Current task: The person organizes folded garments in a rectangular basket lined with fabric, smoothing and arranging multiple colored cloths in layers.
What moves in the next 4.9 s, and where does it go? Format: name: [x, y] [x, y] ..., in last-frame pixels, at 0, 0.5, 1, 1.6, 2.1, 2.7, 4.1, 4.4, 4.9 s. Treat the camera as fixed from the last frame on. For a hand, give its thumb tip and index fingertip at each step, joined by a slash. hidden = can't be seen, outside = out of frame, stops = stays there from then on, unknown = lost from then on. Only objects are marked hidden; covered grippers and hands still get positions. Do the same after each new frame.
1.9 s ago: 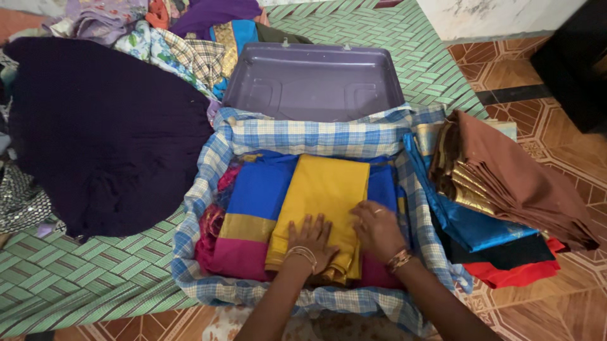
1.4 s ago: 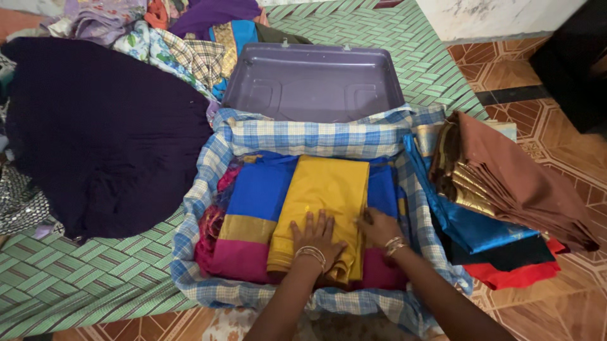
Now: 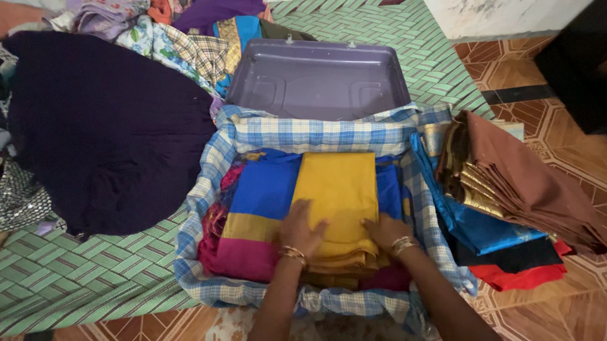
folded yellow cloth: [336, 210] [333, 212] [333, 207] [335, 204] [356, 188] [338, 216] [328, 200] stops
left hand: [329, 218]/[309, 197] [315, 218]/[310, 219] [311, 216]/[313, 215] [308, 214]/[310, 210] [301, 201]/[306, 204] [278, 202]/[262, 206] [275, 208]/[268, 195] [269, 208]/[265, 197] [266, 205]/[266, 192]
right hand: [361, 221]/[375, 222] [358, 231]/[363, 225] [361, 215]/[374, 211] [367, 212]/[361, 217] [382, 205]/[373, 180] [352, 274]/[332, 257] [357, 230]/[349, 207] [352, 229]/[338, 211] [340, 228]/[323, 200]

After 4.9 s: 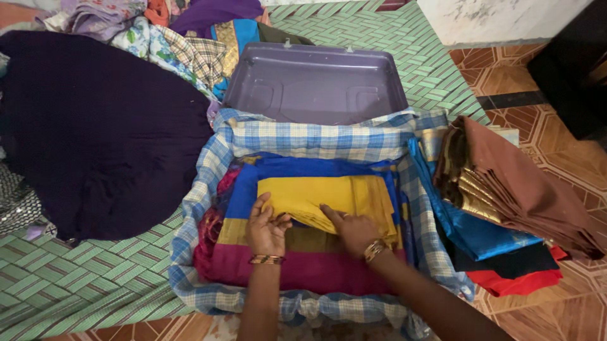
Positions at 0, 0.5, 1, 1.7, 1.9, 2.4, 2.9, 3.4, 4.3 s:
folded yellow cloth: [327, 202] [328, 195] [400, 154] [489, 171] [489, 169] [486, 176] stops
blue, gold and magenta saree: [307, 239] [307, 239] [307, 239] [307, 239] [307, 239] [307, 239] [307, 239] [307, 239] [297, 198]
left hand: [267, 207]/[267, 194] [272, 204]/[273, 200] [327, 261]/[319, 224] [330, 255]/[323, 223] [329, 254]/[323, 223] [330, 248]/[324, 223] [315, 246]/[312, 221] [286, 221]/[280, 198] [282, 217]/[278, 197]
right hand: [340, 230]/[324, 202] [351, 217]/[343, 191] [424, 173]/[420, 172] [509, 182]/[502, 177] [511, 181]/[506, 170] [345, 216]/[347, 197] [323, 240]/[319, 218] [326, 231]/[326, 207] [357, 201]/[358, 194]

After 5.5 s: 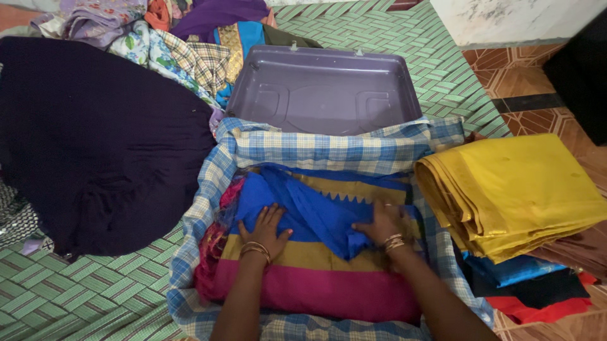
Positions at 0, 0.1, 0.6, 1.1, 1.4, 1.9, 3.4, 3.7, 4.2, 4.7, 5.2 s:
right hand: [354, 227]/[373, 198] [355, 225]/[384, 192] [355, 230]/[352, 219] [383, 208]/[409, 191] [385, 207]/[395, 198] [362, 232]/[358, 223] [401, 221]/[406, 212] [412, 228]/[409, 219] [405, 209]/[412, 214] [393, 228]/[397, 218] [415, 184]/[415, 180]

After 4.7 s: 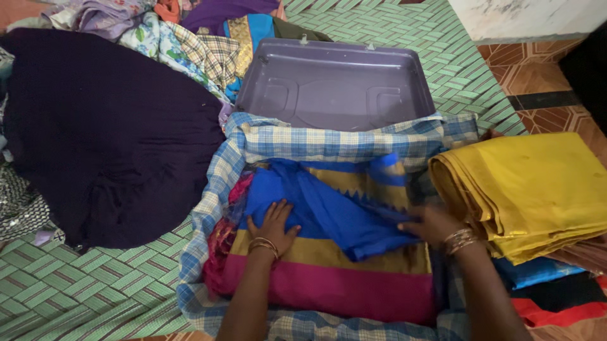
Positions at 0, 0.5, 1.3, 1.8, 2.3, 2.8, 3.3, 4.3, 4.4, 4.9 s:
left hand: [298, 228]/[291, 204] [298, 228]/[291, 204] [298, 229]/[291, 204] [298, 228]/[291, 204] [327, 241]/[327, 218] [264, 206]/[237, 198] [302, 232]/[305, 216] [337, 244]/[335, 221] [346, 273]/[346, 239] [341, 277]/[342, 236]
right hand: [400, 227]/[404, 216] [424, 182]/[424, 179] [382, 202]/[381, 192] [365, 232]/[374, 198] [349, 244]/[356, 214] [350, 242]/[356, 213] [350, 243]/[357, 213] [351, 242]/[357, 213] [351, 241]/[357, 210] [343, 264]/[348, 226]

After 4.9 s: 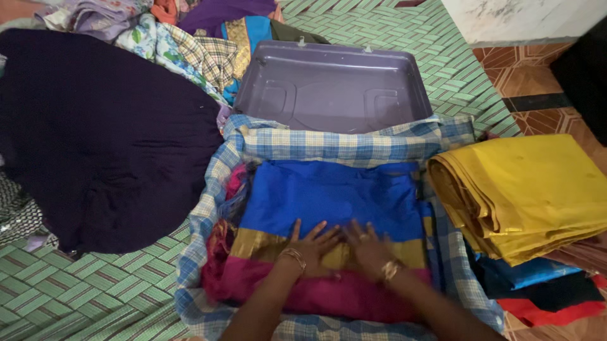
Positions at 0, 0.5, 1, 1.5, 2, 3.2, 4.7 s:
blue, gold and magenta saree: [324, 237] [324, 237] [324, 237] [324, 237] [327, 211] [326, 237] [326, 237]
left hand: [340, 279]/[340, 237] [302, 225]/[287, 198] [334, 291]/[342, 267] [268, 291]/[304, 260] [249, 250]/[259, 229] [319, 270]/[313, 238] [278, 213]/[263, 194]
right hand: [341, 266]/[346, 227] [373, 257]/[384, 218] [342, 307]/[336, 255] [376, 315]/[352, 265] [404, 235]/[394, 223] [344, 276]/[342, 239] [369, 230]/[389, 204]

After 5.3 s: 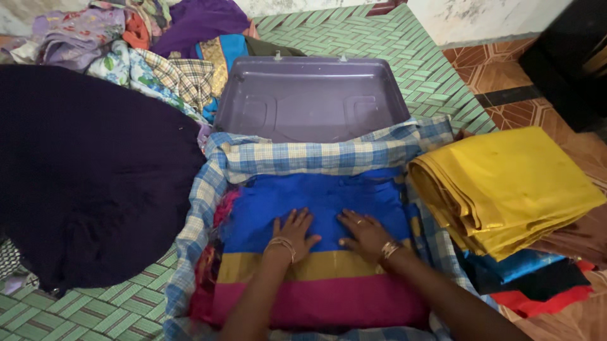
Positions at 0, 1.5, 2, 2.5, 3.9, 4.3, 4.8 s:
left hand: [319, 236]/[311, 213] [322, 237]/[317, 216] [317, 230]/[306, 207] [291, 217]/[271, 198] [270, 217]/[246, 201] [276, 237]/[247, 215] [356, 260]/[346, 244]
right hand: [341, 243]/[340, 216] [333, 231]/[327, 208] [320, 228]/[320, 203] [315, 215]/[325, 190] [352, 214]/[375, 194] [373, 230]/[382, 199] [449, 217]/[432, 183]

